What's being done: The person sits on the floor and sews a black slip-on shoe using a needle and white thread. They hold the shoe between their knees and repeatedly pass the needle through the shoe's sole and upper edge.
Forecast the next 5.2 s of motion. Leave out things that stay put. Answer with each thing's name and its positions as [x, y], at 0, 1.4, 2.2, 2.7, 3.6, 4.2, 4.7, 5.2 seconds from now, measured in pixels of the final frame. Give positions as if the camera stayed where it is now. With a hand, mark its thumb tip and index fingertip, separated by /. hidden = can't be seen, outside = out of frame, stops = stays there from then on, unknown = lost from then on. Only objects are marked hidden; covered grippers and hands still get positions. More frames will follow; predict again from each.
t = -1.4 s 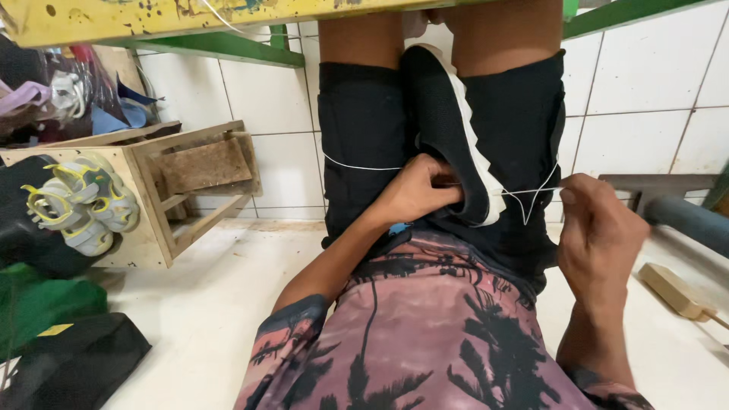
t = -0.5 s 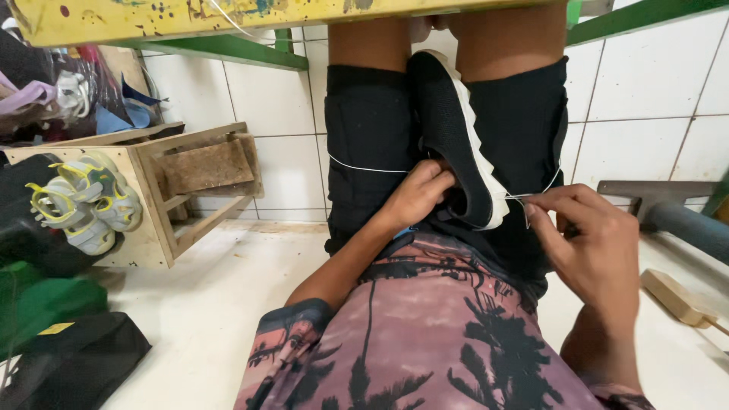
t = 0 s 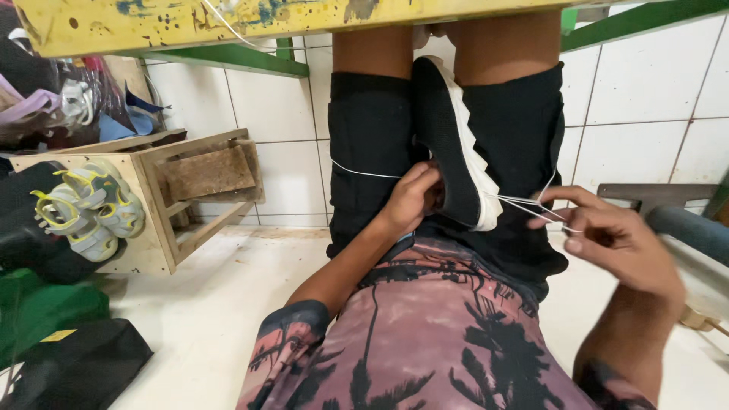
sewing needle with wooden handle: [549, 215] hidden hidden hidden hidden [483, 219] stops
white thread: [526, 203] [384, 170] [377, 173] [378, 175] [515, 202] stops
left hand: [442, 172]/[448, 170] [460, 201]/[462, 187] [460, 209]/[463, 204] [463, 203]/[467, 201] [475, 221]/[462, 215] [466, 225]/[459, 215] [468, 219]/[450, 221] [468, 219]/[450, 219]
right hand: [565, 244]/[579, 256] [474, 224]/[488, 229] [474, 232]/[497, 217] [474, 232]/[496, 212] [577, 174]/[596, 179] [487, 231]/[474, 220] [495, 227]/[479, 214] [494, 224]/[477, 214]

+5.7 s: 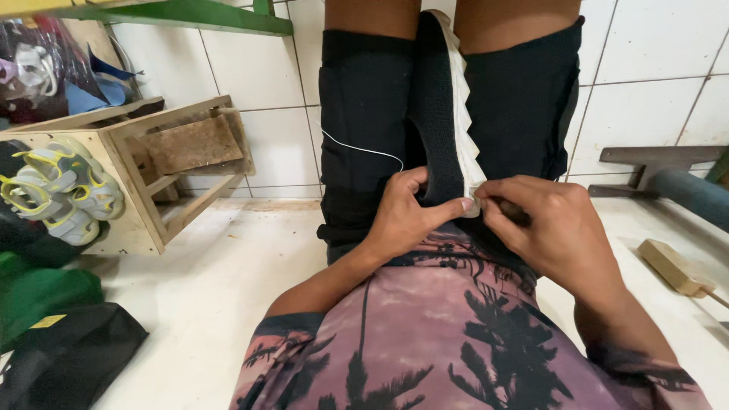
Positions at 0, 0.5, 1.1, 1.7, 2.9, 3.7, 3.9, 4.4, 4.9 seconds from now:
black slip-on shoe with white sole: [444, 114] [442, 112] [451, 114] [450, 114] [458, 117] stops
sewing needle with wooden handle: [481, 200] [487, 192] [495, 182] [499, 181] [593, 184] [539, 218] [544, 191] [567, 191] [569, 185]
white thread: [370, 151] [370, 151] [416, 182] [442, 173] [536, 183] [536, 185] [539, 184] [544, 183] [535, 178]
left hand: [469, 201]/[447, 201] [472, 197]/[459, 193] [424, 186]/[427, 181] [455, 177]/[446, 188] [459, 187]/[451, 192] [466, 173]/[461, 184] [465, 175]/[450, 188] [451, 175]/[433, 186] [461, 168]/[439, 189]
right hand: [490, 207]/[480, 198] [476, 201]/[479, 192] [508, 197]/[510, 188] [510, 193]/[522, 190] [605, 182]/[604, 171] [563, 231]/[540, 208] [551, 211]/[548, 210] [592, 220]/[593, 226] [585, 155]/[590, 129]

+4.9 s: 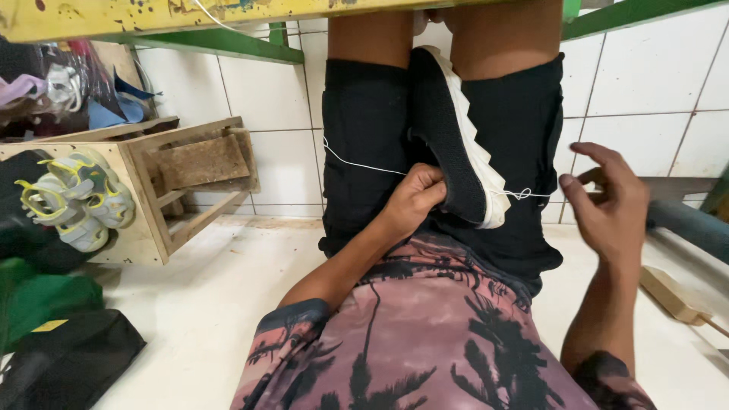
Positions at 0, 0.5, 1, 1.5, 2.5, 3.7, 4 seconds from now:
sewing needle with wooden handle: [556, 202] hidden hidden hidden hidden [493, 221] [492, 219]
white thread: [523, 194] [389, 183] [426, 193] [375, 159] [379, 161] [528, 197] [528, 197]
left hand: [455, 183]/[436, 202] [326, 162]/[325, 194] [440, 202]/[431, 201] [456, 209]/[455, 195] [474, 200]/[477, 189] [479, 222]/[463, 219] [481, 221]/[448, 225]
right hand: [569, 174]/[572, 151] [475, 218]/[520, 228] [479, 222]/[494, 188] [473, 231]/[501, 214] [477, 226]/[501, 217] [498, 227]/[493, 219] [499, 230]/[493, 216]

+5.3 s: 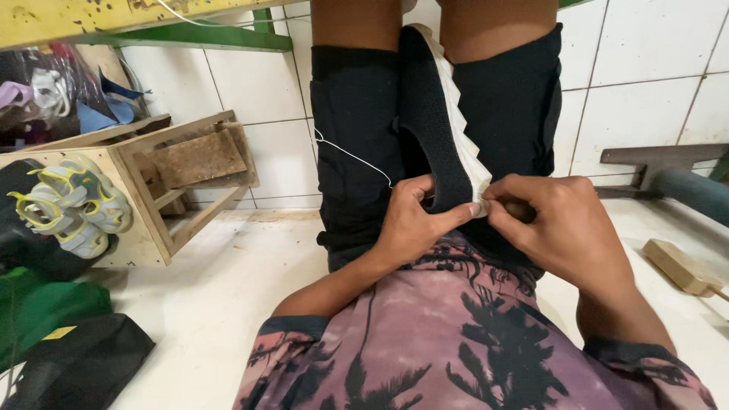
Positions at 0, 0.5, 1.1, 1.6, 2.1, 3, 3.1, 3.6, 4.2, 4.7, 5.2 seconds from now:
black slip-on shoe with white sole: [442, 121] [445, 120] [440, 120] [441, 121] [444, 124] [451, 124] [453, 124] [453, 124] [457, 125] [468, 137] [464, 134]
sewing needle with wooden handle: [486, 202] [495, 197] [496, 189] [496, 189] [506, 189] [523, 188] [524, 188] [531, 187] [539, 185] [547, 184] hidden
white thread: [359, 158] [359, 158] [433, 178] [427, 178] [360, 159] [364, 159] [522, 182] [525, 184] [534, 180] [540, 171] [533, 173]
left hand: [478, 206]/[450, 210] [485, 210]/[474, 197] [440, 188]/[437, 184] [447, 183]/[454, 183] [459, 195]/[464, 192] [463, 192]/[467, 196] [462, 189]/[472, 189] [468, 190]/[470, 182] [476, 184]/[485, 178] [481, 188]/[479, 195] [483, 189]/[490, 175]
right hand: [493, 209]/[489, 206] [505, 206]/[502, 206] [508, 196]/[504, 187] [510, 198]/[507, 189] [500, 203]/[507, 200] [519, 193]/[519, 190] [534, 193]/[537, 185] [550, 181]/[537, 196] [547, 196]/[548, 194] [572, 177]/[557, 200] [622, 166]/[606, 143]

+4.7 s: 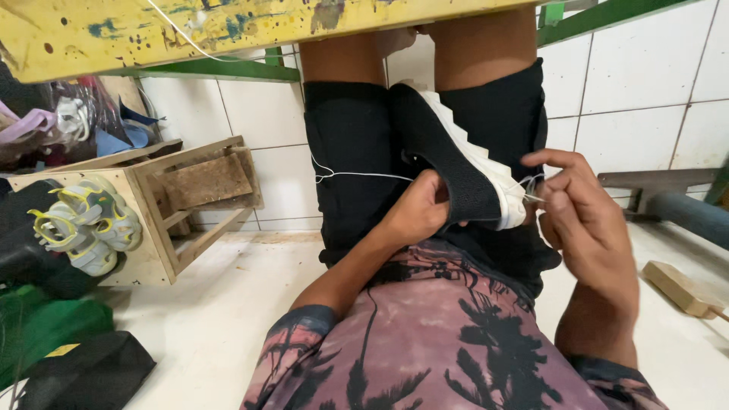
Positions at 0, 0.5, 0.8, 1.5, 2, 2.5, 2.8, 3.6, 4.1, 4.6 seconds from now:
black slip-on shoe with white sole: [461, 156] [458, 153] [458, 150] [454, 148] [455, 150] [449, 152] [446, 152] [452, 154] [452, 149] [441, 139]
white thread: [526, 186] [523, 190] [368, 163] [419, 161] [365, 170] [371, 171] [370, 172] [517, 179] [367, 173] [373, 173]
left hand: [474, 202]/[472, 209] [476, 203]/[482, 190] [452, 190]/[436, 201] [432, 171]/[421, 178] [449, 194]/[453, 187] [467, 208]/[471, 180] [468, 207]/[474, 185] [461, 196]/[471, 196] [466, 201]/[466, 202] [485, 201]/[464, 213]
right hand: [554, 190]/[542, 211] [608, 186]/[593, 165] [477, 228]/[507, 196] [475, 227]/[505, 189] [473, 233]/[514, 217] [466, 234]/[494, 230] [462, 235]/[490, 230] [540, 178]/[538, 171] [528, 190]/[509, 193] [522, 193]/[517, 197]

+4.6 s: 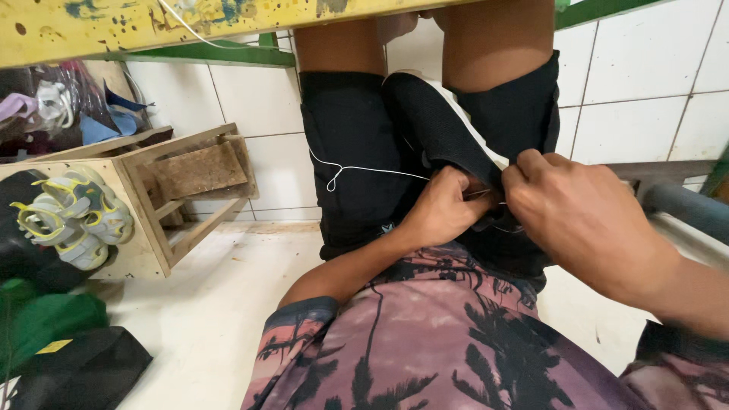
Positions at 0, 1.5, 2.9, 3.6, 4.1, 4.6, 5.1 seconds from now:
black slip-on shoe with white sole: [453, 134] [471, 153] [461, 153] [460, 149] [468, 151] stops
sewing needle with wooden handle: hidden [533, 210] [513, 225] [518, 214] [521, 207] stops
white thread: [382, 171] [384, 161] [384, 161] [384, 161] [423, 179] [438, 180] [383, 163]
left hand: [497, 200]/[475, 212] [509, 227]/[484, 215] [496, 230]/[477, 229] [501, 222]/[464, 229] [441, 187]/[448, 183] [441, 188]/[444, 197] [477, 200]/[451, 210]
right hand: [539, 193]/[533, 197] [554, 231]/[539, 203] [526, 241]/[514, 227] [513, 224]/[524, 223] [539, 216]/[538, 213] [546, 210]/[541, 209] [535, 218]/[552, 212]

